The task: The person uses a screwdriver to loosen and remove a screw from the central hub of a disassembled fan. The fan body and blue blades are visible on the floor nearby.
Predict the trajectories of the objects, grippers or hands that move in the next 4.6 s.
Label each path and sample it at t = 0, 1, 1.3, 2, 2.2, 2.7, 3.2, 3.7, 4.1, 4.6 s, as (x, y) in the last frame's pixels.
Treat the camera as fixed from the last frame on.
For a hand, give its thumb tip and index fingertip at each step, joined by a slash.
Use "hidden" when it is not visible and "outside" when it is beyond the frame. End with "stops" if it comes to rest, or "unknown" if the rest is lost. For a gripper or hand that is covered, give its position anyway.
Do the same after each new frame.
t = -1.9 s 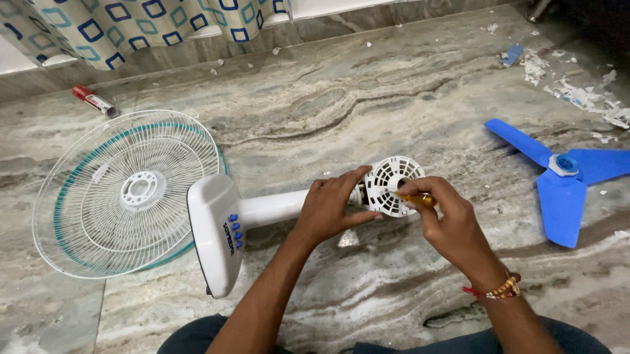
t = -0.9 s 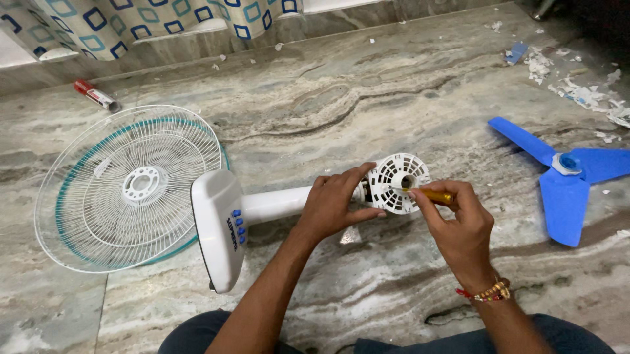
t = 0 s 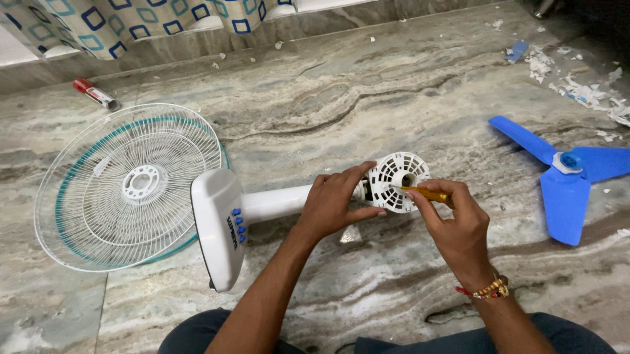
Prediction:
yellow-handled screwdriver: (425, 193) (432, 194) (433, 190) (426, 197) (426, 197) (411, 191) (440, 189) (428, 198) (426, 196) (422, 187)
right hand: (415, 196)/(430, 184) (435, 197)/(419, 187) (426, 196)/(431, 184) (415, 196)/(427, 187) (414, 196)/(424, 186) (422, 199)/(405, 193) (430, 193)/(434, 183) (414, 193)/(425, 189) (413, 192)/(423, 187) (404, 187)/(421, 183)

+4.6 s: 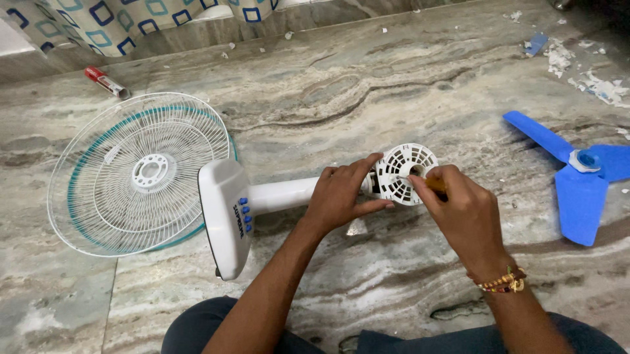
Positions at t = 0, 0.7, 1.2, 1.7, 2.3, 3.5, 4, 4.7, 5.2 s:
yellow-handled screwdriver: (433, 183) (442, 182) (440, 197) (434, 198) (427, 192) (433, 198) (433, 197) (451, 183) (501, 192)
right hand: (414, 182)/(432, 179) (446, 187)/(442, 177) (429, 195)/(437, 184) (422, 197)/(431, 188) (436, 204)/(420, 195) (425, 201)/(429, 188) (424, 197)/(429, 186) (458, 199)/(444, 186) (493, 194)/(499, 186)

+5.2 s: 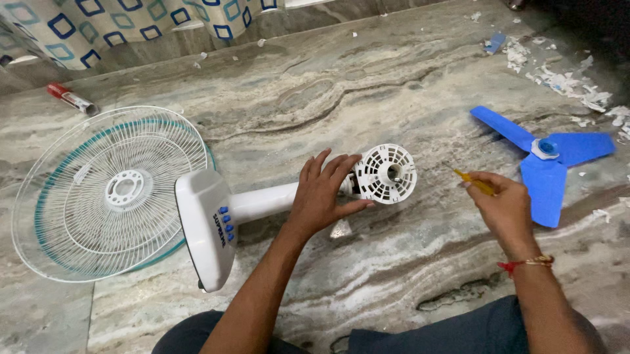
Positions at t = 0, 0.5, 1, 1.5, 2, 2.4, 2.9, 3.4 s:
yellow-handled screwdriver: (474, 182) (457, 215) stops
right hand: (467, 184)/(472, 176) (455, 218)/(465, 217) (452, 175)/(460, 171) (386, 189)/(387, 171) (383, 185)/(383, 177) (382, 184)/(387, 179) (384, 180)/(390, 176) (387, 177)/(393, 172)

